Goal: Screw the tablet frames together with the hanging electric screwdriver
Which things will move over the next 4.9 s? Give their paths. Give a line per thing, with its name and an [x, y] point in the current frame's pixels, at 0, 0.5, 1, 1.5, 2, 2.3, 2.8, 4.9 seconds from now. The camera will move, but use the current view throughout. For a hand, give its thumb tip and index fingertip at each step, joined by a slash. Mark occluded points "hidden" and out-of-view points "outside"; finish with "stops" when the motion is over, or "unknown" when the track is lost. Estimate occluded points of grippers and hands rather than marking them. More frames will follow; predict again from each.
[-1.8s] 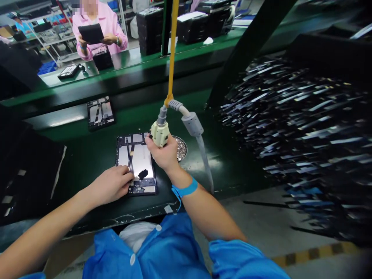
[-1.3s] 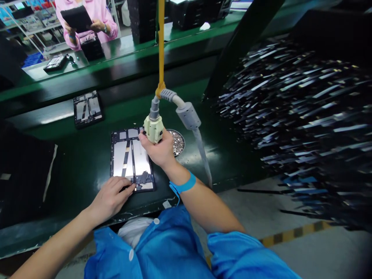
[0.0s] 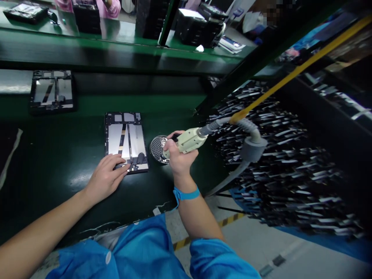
pale green electric screwdriver: [188, 141] [191, 145] [154, 151] [152, 154] [191, 143] [190, 142] [189, 145] [209, 145]
left hand: [124, 171]/[130, 166] [126, 169]/[132, 165] [127, 169]/[133, 165] [126, 170]/[131, 166] [126, 170]/[131, 166] [126, 170]/[131, 166] [129, 173]/[131, 162] [167, 100]/[163, 101]
right hand: [169, 139]/[173, 135] [165, 141]/[170, 136] [132, 153]/[139, 144] [132, 156]/[137, 146] [172, 139]/[176, 137] [172, 138]/[176, 136] [163, 141]/[169, 136] [196, 140]/[200, 135]

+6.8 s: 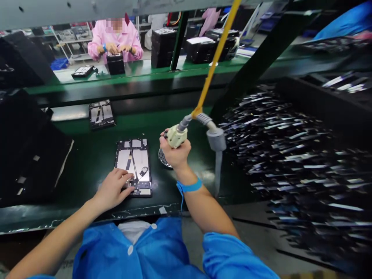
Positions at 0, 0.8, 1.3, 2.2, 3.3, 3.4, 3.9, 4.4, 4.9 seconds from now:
pale green electric screwdriver: [176, 136] [176, 140] [176, 141] [180, 143] [176, 144] [180, 141] [155, 148] [153, 152] [156, 148]
open black tablet frame: [133, 167] [133, 166] [139, 148] stops
left hand: [132, 186]/[133, 177] [128, 197]/[134, 193] [129, 195]/[136, 191] [138, 170]/[142, 169] stops
right hand: [162, 137]/[164, 134] [161, 144]/[163, 140] [162, 144]/[164, 140] [165, 143]/[169, 139] [162, 144]/[164, 141] [165, 141]/[167, 139] [140, 151]/[143, 145] [138, 155]/[142, 149] [141, 149]/[144, 145]

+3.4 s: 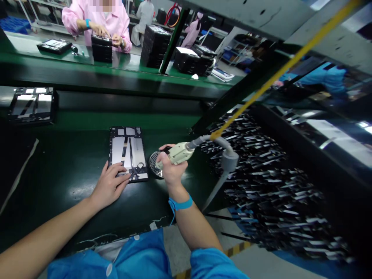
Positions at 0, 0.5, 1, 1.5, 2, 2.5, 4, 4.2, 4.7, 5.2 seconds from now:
pale green electric screwdriver: [178, 153] [154, 161] [150, 165] [156, 161] [151, 163] [149, 165] [153, 165] stops
right hand: [162, 152]/[164, 149] [135, 162]/[139, 155] [131, 166]/[136, 159] [137, 161]/[140, 155] [131, 163]/[139, 156] [130, 166]/[137, 159] [134, 165]/[139, 158] [137, 164]/[143, 156] [138, 161]/[143, 155] [137, 161]/[141, 156]

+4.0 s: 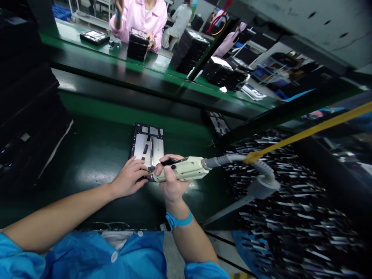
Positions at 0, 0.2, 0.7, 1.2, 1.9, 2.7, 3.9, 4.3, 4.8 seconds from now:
pale green electric screwdriver: [185, 169] [186, 169] [184, 166] [183, 166] [178, 169] [211, 169] [205, 167] [216, 170] [181, 159]
right hand: [164, 165]/[170, 159] [166, 165]/[173, 158] [166, 162]/[171, 157] [165, 162]/[169, 158] [159, 164]/[164, 160] [193, 162]/[197, 160] [188, 162]/[191, 160] [196, 162]/[198, 161] [161, 156]/[165, 151]

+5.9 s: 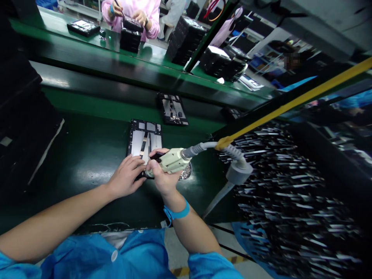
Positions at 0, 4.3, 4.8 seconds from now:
pale green electric screwdriver: [171, 161] [174, 157] [180, 157]
open black tablet frame: [173, 109] [173, 109] [145, 94]
left hand: [144, 178]/[149, 168] [131, 99]/[130, 102] [126, 99]/[116, 97]
right hand: [151, 160]/[156, 152] [171, 160]/[167, 158] [167, 154]/[167, 151]

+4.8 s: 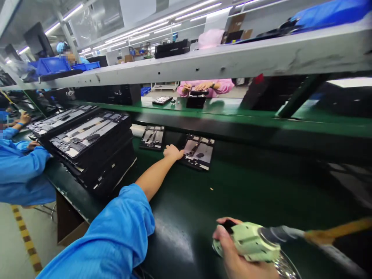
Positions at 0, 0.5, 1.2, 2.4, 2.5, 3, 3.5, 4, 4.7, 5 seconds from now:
pale green electric screwdriver: [247, 243] [246, 240] [269, 238] [282, 201] [282, 201] [282, 201] [282, 201] [282, 201] [282, 201] [248, 198]
open black tablet frame: [198, 152] [188, 150] [180, 217] [182, 249] [180, 244] [188, 237] [196, 245] [202, 246] [206, 249] [206, 249]
left hand: [183, 151]/[175, 148] [177, 145]/[175, 147] [160, 205]/[161, 198] [155, 271]/[165, 246] [154, 269]/[164, 247] [171, 245]/[177, 246] [171, 274]/[180, 275] [174, 278]/outside [167, 269]/[184, 277] [173, 252]/[184, 254]
right hand: [216, 222]/[223, 221] [213, 222]/[220, 221] [240, 224]/[245, 221] outside/[203, 271] outside/[202, 269] outside/[209, 274] outside/[213, 274] outside/[214, 276] [247, 276]/[255, 265] [225, 201]/[245, 193]

